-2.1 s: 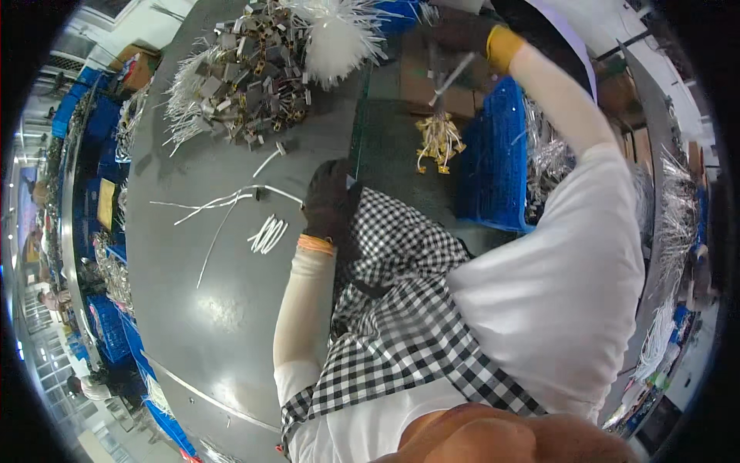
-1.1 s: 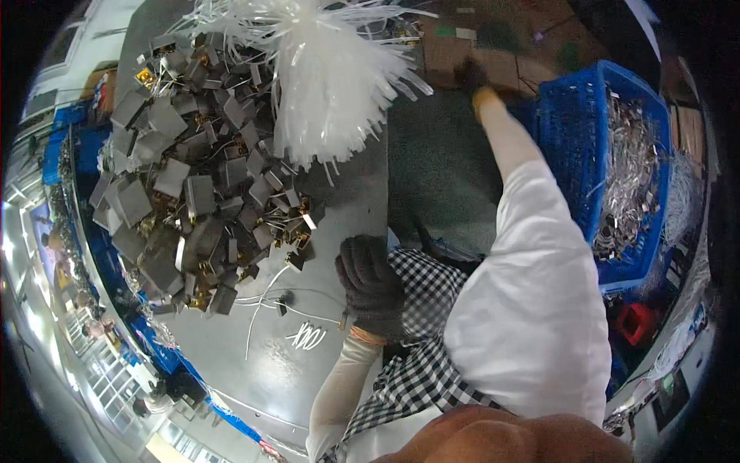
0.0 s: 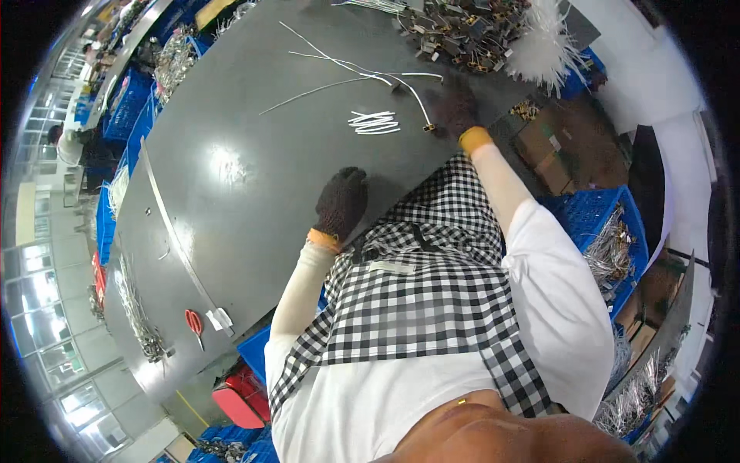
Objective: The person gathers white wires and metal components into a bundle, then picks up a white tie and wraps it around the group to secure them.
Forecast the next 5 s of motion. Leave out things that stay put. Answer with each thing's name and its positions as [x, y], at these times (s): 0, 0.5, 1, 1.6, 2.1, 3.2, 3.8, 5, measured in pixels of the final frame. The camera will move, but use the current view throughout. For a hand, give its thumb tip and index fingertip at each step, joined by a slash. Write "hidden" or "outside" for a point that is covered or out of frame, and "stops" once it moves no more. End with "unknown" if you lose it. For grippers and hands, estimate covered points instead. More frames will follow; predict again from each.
bunch of short white sleeves: [373, 123] [365, 124] [359, 129] [335, 156] [317, 176] [327, 159] [368, 158] [373, 144]
white wire with metal connector: [353, 80] [353, 80] [353, 80] [353, 80] [353, 80] [350, 51] [327, 63] [327, 63]
left hand: [362, 190]/[363, 175] [335, 147]/[322, 124] [351, 168]/[348, 158] [364, 169]/[366, 160] [332, 171]/[335, 170] [335, 152]/[339, 148] [376, 157]/[384, 156] [393, 174]/[397, 164]
right hand: [427, 93]/[446, 72] [388, 125]/[389, 116] [376, 135]/[374, 123] [361, 170]/[362, 158] [352, 139]/[348, 131] [414, 89]/[419, 70] [363, 128]/[350, 117] [370, 141]/[364, 131]

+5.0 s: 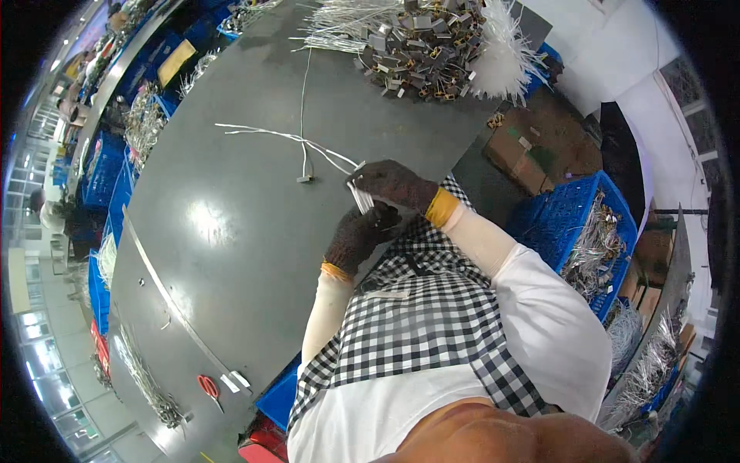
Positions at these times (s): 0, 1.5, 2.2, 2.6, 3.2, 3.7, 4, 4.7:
bunch of short white sleeves: [362, 194] [378, 110] [328, 119] [345, 136] [311, 206] [291, 227] [316, 246] [328, 243]
white wire with metal connector: hidden [457, 187] [437, 185] [438, 136] [321, 151] [297, 125] stops
left hand: [386, 220]/[386, 209] [391, 104]/[397, 99] [355, 113]/[356, 105] [372, 135]/[379, 129] [329, 224]/[338, 217] [309, 235]/[319, 235] [349, 269]/[353, 255] [255, 353]/[243, 365]
right hand: [358, 191]/[350, 182] [510, 287]/[505, 281] [506, 279]/[501, 277] [503, 224]/[498, 225] [343, 233]/[328, 206] [377, 170]/[365, 151] [313, 279]/[306, 276] [320, 250]/[319, 254]

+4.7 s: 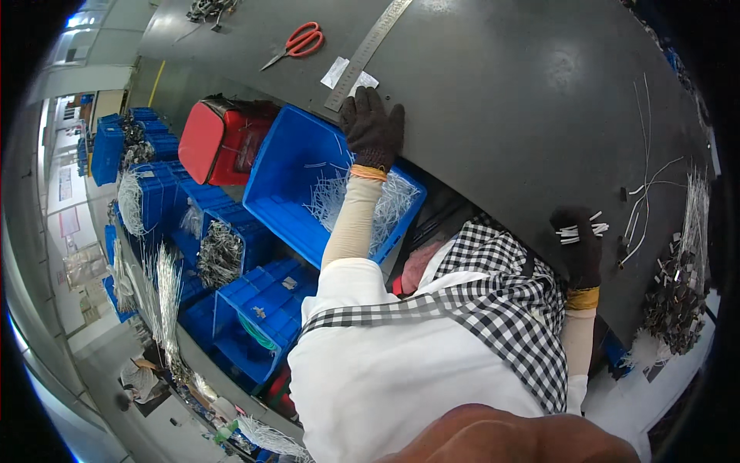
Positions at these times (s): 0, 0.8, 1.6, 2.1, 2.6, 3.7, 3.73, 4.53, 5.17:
bunch of short white sleeves: [580, 230] [562, 227] [549, 222] [550, 221] [574, 247] [624, 276] [624, 278] [621, 304] [641, 299]
white wire with metal connector: hidden hidden hidden hidden hidden hidden hidden [615, 331] [576, 352]
left hand: [398, 108]/[371, 90] [401, 110]/[381, 90] [402, 110]/[382, 91] [401, 109]/[382, 91] [514, 173]/[515, 148] [612, 289]/[608, 291] [612, 290]/[608, 292] [604, 324]/[609, 316] [624, 318]/[630, 314]
right hand: [571, 217]/[565, 213] [550, 218]/[549, 210] [523, 228]/[536, 206] [527, 228]/[534, 211] [574, 231]/[565, 213] [637, 319]/[635, 314] [639, 321]/[637, 316] [582, 350]/[582, 349] [491, 381]/[490, 376]

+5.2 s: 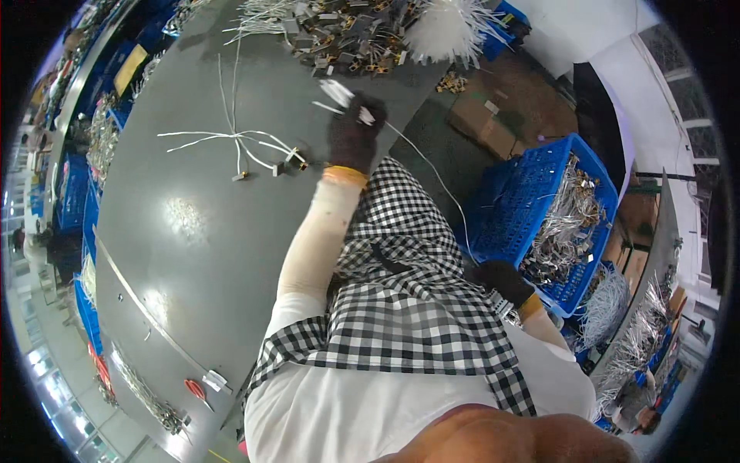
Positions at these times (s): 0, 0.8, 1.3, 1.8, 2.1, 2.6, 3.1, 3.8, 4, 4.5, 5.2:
bunch of short white sleeves: [345, 100] [230, 138] [220, 136] [219, 139] [219, 143] [207, 138] [290, 154] [302, 169] [280, 157] [272, 168] [393, 117]
white wire with metal connector: [437, 174] [341, 168] [334, 174] [337, 185] [337, 188] [332, 184] [307, 158] [264, 127] [256, 118] [242, 124] [242, 124]
left hand: [376, 116]/[370, 105] [233, 130]/[239, 119] [223, 128]/[229, 118] [227, 132]/[232, 123] [225, 135]/[230, 126] [214, 132]/[217, 120] [309, 154]/[310, 144] [326, 182]/[324, 166] [308, 181]/[301, 163] [298, 175]/[301, 171] [420, 139]/[415, 127]
right hand: [481, 275]/[476, 274] [466, 274]/[458, 266] [477, 284]/[466, 278] [475, 281]/[477, 278] [473, 275]/[474, 275] [477, 276]/[472, 274] [419, 241]/[413, 234] [340, 181]/[328, 174] [331, 166]/[319, 157] [395, 56]/[394, 56] [476, 240]/[474, 236]

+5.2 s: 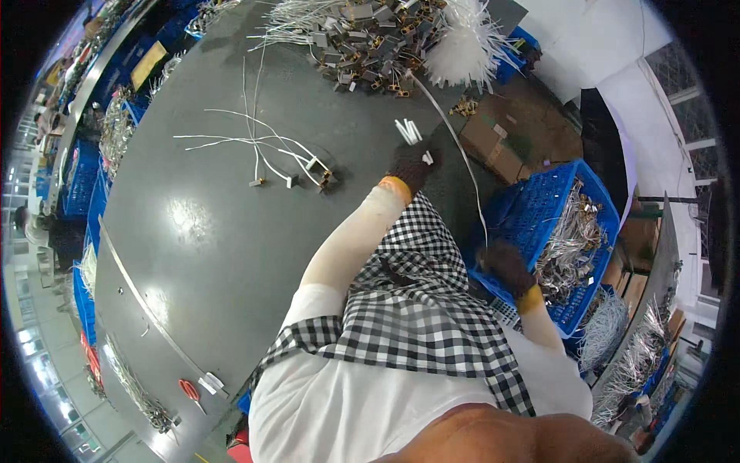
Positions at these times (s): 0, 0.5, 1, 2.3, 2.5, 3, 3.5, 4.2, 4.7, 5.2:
bunch of short white sleeves: [412, 137] [308, 118] [255, 139] [288, 140] [332, 162] [308, 166] [312, 175] [333, 178] [405, 140] [308, 116]
white wire with metal connector: [461, 150] [427, 193] [412, 185] [370, 201] [324, 173] [271, 123] [273, 111] stops
white wire with metal connector: hidden hidden hidden hidden hidden hidden hidden hidden [455, 156] [422, 180]
left hand: [436, 160]/[432, 148] [340, 122]/[331, 109] [269, 129]/[271, 123] [315, 137]/[314, 128] [359, 172]/[357, 158] [323, 182]/[326, 170] [334, 180]/[341, 177] [357, 190]/[357, 180] [432, 164]/[427, 155] [335, 111]/[334, 104]
right hand: [483, 260]/[482, 256] [481, 291]/[475, 290] [480, 294]/[474, 288] [464, 275]/[459, 272] [422, 241]/[414, 236] [356, 180]/[344, 171] [397, 92]/[406, 85] [403, 101]/[406, 101] [476, 269]/[477, 267] [476, 290]/[475, 287]

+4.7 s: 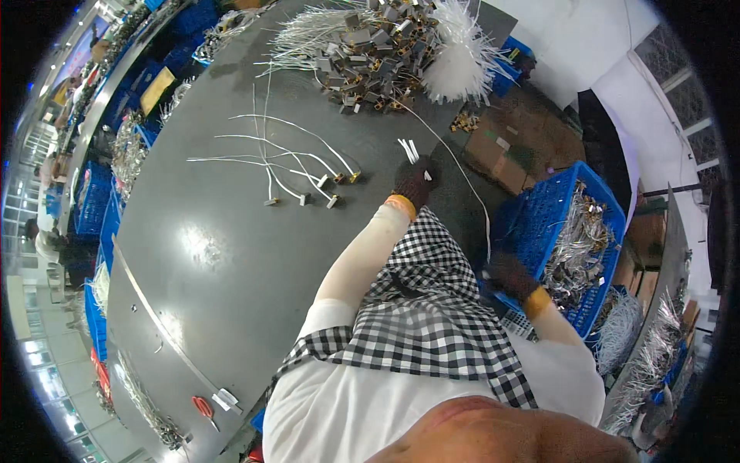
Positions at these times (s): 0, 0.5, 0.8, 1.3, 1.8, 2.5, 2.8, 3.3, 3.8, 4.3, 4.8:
bunch of short white sleeves: [413, 155] [320, 135] [295, 141] [296, 135] [289, 127] [300, 134] [366, 175] [315, 172] [312, 178] [306, 182] [342, 178]
white wire with metal connector: [460, 168] [430, 190] [417, 186] [418, 189] [412, 194] [408, 192] [348, 150] [319, 164] [284, 147] [275, 151] [275, 151]
left hand: [439, 177]/[434, 169] [345, 129]/[344, 123] [305, 133]/[310, 122] [311, 128]/[314, 121] [306, 124]/[309, 117] [314, 132]/[323, 124] [394, 197]/[392, 180] [337, 181]/[337, 175] [339, 200]/[335, 184] [322, 185]/[331, 186] [371, 193]/[371, 182]
right hand: [486, 278]/[487, 276] [487, 298]/[486, 296] [494, 304]/[486, 296] [498, 305]/[490, 301] [505, 312]/[497, 302] [493, 304]/[487, 299] [430, 264]/[428, 256] [380, 243]/[376, 241] [358, 189]/[348, 185] [402, 111]/[398, 93] [413, 114]/[412, 112]

